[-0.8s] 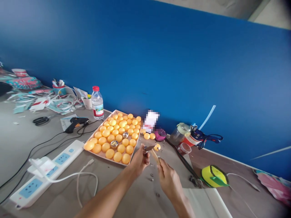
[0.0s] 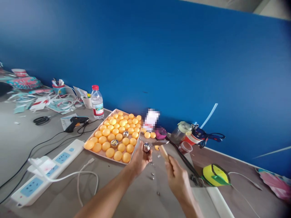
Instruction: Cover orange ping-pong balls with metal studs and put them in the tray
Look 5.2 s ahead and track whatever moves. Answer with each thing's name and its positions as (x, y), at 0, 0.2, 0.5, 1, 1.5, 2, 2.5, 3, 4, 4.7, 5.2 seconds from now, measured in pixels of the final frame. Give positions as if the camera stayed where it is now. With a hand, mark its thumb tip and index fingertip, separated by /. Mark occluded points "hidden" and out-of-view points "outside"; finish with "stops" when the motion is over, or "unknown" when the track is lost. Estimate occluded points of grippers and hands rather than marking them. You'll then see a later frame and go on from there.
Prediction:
wooden-handled hammer: (165, 156) (158, 156) (168, 153) (159, 157) (173, 152) (158, 159) (169, 153) (160, 156) (166, 154) (163, 154) (160, 158)
left hand: (142, 140)/(146, 148) (145, 142)/(147, 149) (147, 143)/(147, 145) (145, 142)/(148, 143) stops

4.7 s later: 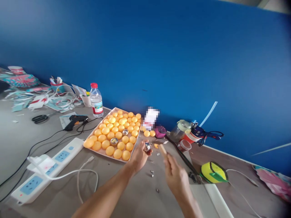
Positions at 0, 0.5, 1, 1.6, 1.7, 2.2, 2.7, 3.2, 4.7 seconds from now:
wooden-handled hammer: (164, 153) (160, 156) (167, 151) (167, 152) (170, 150) (162, 155) (169, 151) (161, 155) (164, 152)
left hand: (146, 141)/(149, 141) (147, 142)/(149, 142) (146, 141)/(149, 140) (152, 146)/(150, 144) (151, 146)/(150, 143) (154, 148)/(151, 145) (150, 143)/(150, 146) (149, 143)/(151, 146) (146, 141)/(152, 150)

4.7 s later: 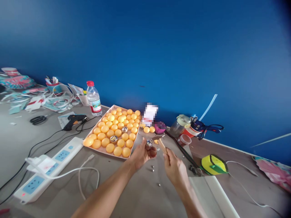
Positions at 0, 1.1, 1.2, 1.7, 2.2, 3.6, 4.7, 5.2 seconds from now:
wooden-handled hammer: (163, 148) (166, 147) (169, 147) (158, 150) (168, 146) (160, 151) (165, 148) (168, 149)
left hand: (145, 138)/(151, 146) (146, 139)/(149, 145) (146, 139)/(148, 145) (146, 139)/(147, 145) (147, 139)/(148, 144) (148, 141)/(149, 143) (151, 143)/(150, 141) (148, 139)/(148, 139)

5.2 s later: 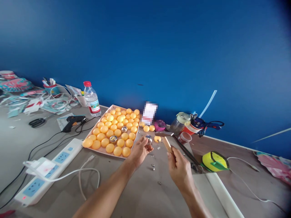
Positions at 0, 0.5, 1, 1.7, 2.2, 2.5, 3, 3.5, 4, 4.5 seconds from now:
wooden-handled hammer: (168, 147) (174, 144) (159, 149) (159, 149) (162, 147) (174, 146) (172, 145) (164, 145) (172, 144) (156, 150)
left hand: (147, 137)/(147, 137) (143, 134)/(147, 139) (144, 134)/(147, 141) (144, 135)/(146, 141) (144, 135)/(147, 140) (143, 134)/(148, 139) (145, 135)/(146, 138) (144, 135)/(147, 139) stops
right hand: (170, 153)/(167, 149) (171, 152)/(169, 147) (165, 154)/(162, 150) (165, 154)/(162, 148) (165, 154)/(162, 149) (170, 154)/(168, 150) (174, 153)/(172, 151) (167, 154)/(165, 150) (168, 153)/(166, 151) (162, 156)/(159, 154)

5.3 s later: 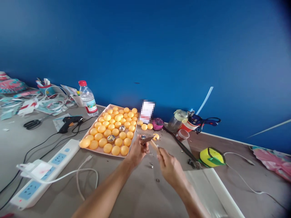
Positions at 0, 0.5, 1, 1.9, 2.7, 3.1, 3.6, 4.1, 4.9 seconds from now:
wooden-handled hammer: (156, 148) (158, 147) (167, 143) (157, 149) (164, 143) (168, 142) (167, 145) (167, 145) (161, 150)
metal-studded ping-pong ball: (143, 140) (143, 140) (146, 141) (142, 140) (146, 139) (147, 138) (145, 140) (148, 140) (154, 146)
left hand: (140, 133)/(146, 141) (139, 132)/(146, 140) (143, 135)/(148, 137) (139, 134)/(145, 140) (147, 138)/(147, 134) (146, 136)/(146, 134) (147, 137)/(146, 133) (151, 143)/(148, 136) (156, 144)/(152, 145)
right hand: (162, 155)/(160, 155) (162, 154)/(160, 152) (165, 152)/(163, 151) (162, 154)/(160, 153) (166, 150)/(164, 147) (170, 148)/(168, 146) (169, 149)/(166, 148) (168, 150)/(167, 148) (162, 152)/(162, 150)

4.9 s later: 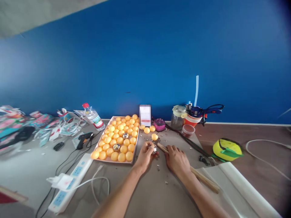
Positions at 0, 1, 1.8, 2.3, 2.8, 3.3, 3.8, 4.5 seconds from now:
wooden-handled hammer: (165, 151) (165, 150) (165, 150) (165, 149) (170, 144) (179, 142) (184, 141) (190, 139)
metal-studded ping-pong ball: (153, 148) (127, 136) (124, 136) (127, 135) (123, 138) (120, 141) stops
left hand: (154, 146)/(153, 147) (128, 130)/(127, 134) (126, 135)/(126, 133) (130, 135)/(132, 132) (132, 143)/(135, 138) (153, 158)/(156, 149) (152, 169)/(150, 155) (153, 141)/(148, 133)
right hand: (167, 153)/(167, 150) (168, 152)/(167, 151) (168, 152)/(168, 151) (168, 152)/(168, 151) (173, 147)/(173, 146) (180, 143)/(181, 142) (186, 144)/(187, 143) (192, 142)/(192, 139)

